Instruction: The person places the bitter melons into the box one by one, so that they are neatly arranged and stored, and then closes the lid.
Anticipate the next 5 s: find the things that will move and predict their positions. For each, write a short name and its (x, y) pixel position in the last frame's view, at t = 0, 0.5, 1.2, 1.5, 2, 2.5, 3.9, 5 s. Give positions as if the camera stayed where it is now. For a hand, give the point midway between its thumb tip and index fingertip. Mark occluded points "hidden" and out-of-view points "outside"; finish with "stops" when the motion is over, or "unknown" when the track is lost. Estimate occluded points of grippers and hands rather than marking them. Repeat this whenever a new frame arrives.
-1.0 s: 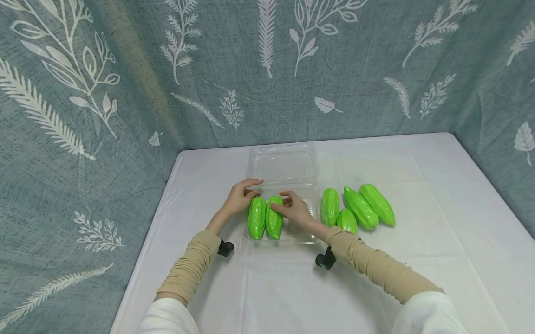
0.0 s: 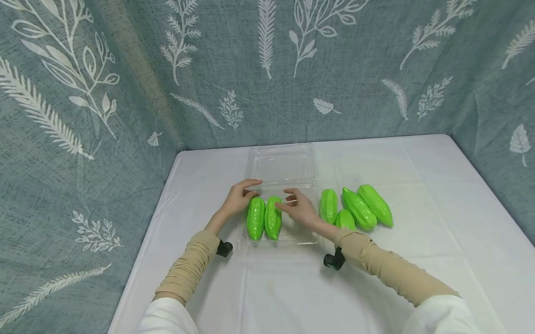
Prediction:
right hand: (270, 196) (274, 192) (286, 187) (292, 186) (306, 182) (325, 170) (361, 160) (351, 175)

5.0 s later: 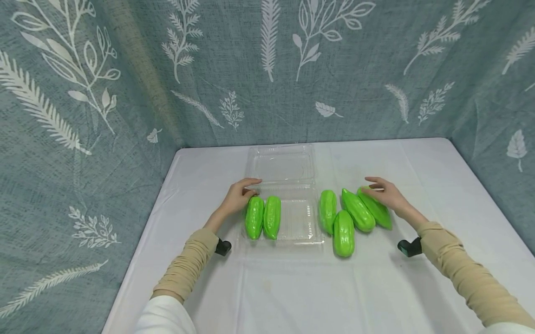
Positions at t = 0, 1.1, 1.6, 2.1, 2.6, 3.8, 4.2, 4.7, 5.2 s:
green bitter melon: (375, 207) (375, 207) (374, 207) (375, 207) (375, 207) (382, 196) (383, 193) (378, 193) (370, 193)
right hand: (350, 183) (348, 190) (348, 190) (348, 190) (348, 189) (359, 176) (362, 173) (359, 173) (353, 171)

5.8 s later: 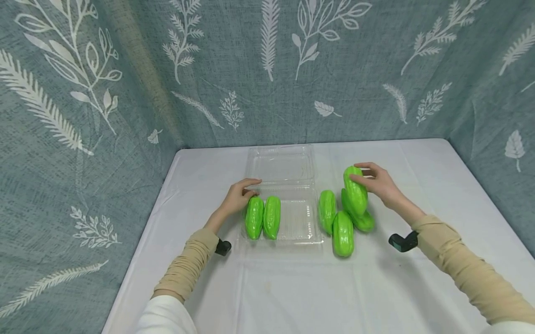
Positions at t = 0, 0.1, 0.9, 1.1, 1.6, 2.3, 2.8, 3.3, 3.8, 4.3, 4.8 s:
green bitter melon: (355, 191) (353, 191) (332, 191) (328, 192) (316, 193) (300, 198) (292, 204) (290, 210) (291, 214) stops
right hand: (340, 170) (338, 170) (320, 171) (316, 172) (305, 172) (289, 178) (281, 183) (279, 189) (279, 194) stops

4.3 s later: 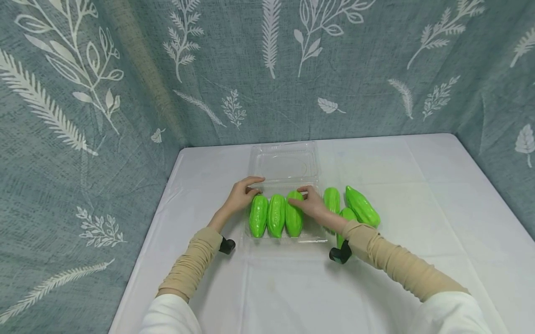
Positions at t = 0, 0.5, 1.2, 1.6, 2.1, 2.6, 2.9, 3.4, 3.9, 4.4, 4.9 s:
right hand: (282, 194) (281, 195) (281, 195) (280, 195) (281, 191) (288, 188) (294, 186) (311, 182) (325, 175) (342, 168) (346, 169)

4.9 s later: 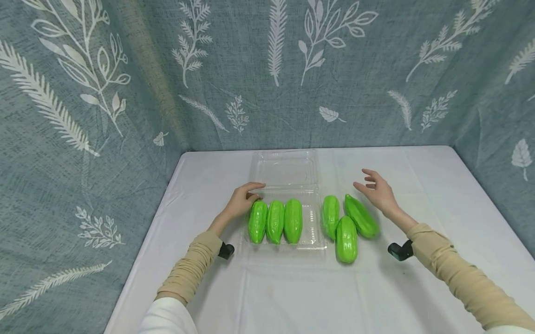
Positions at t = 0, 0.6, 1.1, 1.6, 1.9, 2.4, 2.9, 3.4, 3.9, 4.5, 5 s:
green bitter melon: (361, 216) (361, 216) (363, 215) (362, 214) (362, 215) (363, 215) (364, 213) (370, 198) (376, 189) (375, 193) (369, 192)
right hand: (347, 176) (339, 189) (336, 198) (336, 198) (336, 198) (336, 199) (338, 195) (346, 181) (353, 171) stops

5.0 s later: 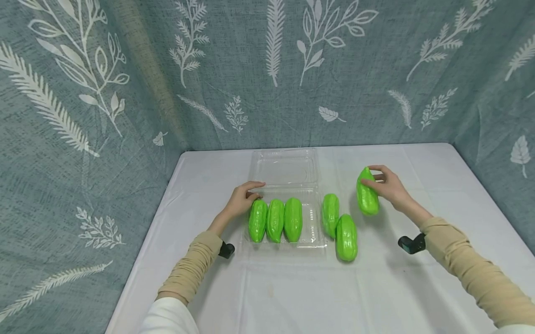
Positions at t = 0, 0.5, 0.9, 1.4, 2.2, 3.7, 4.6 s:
green bitter melon: (368, 192) (359, 191) (352, 191) (341, 192) (324, 192) (310, 209) (309, 218)
right hand: (352, 173) (345, 172) (338, 171) (327, 172) (311, 172) (296, 189) (290, 201)

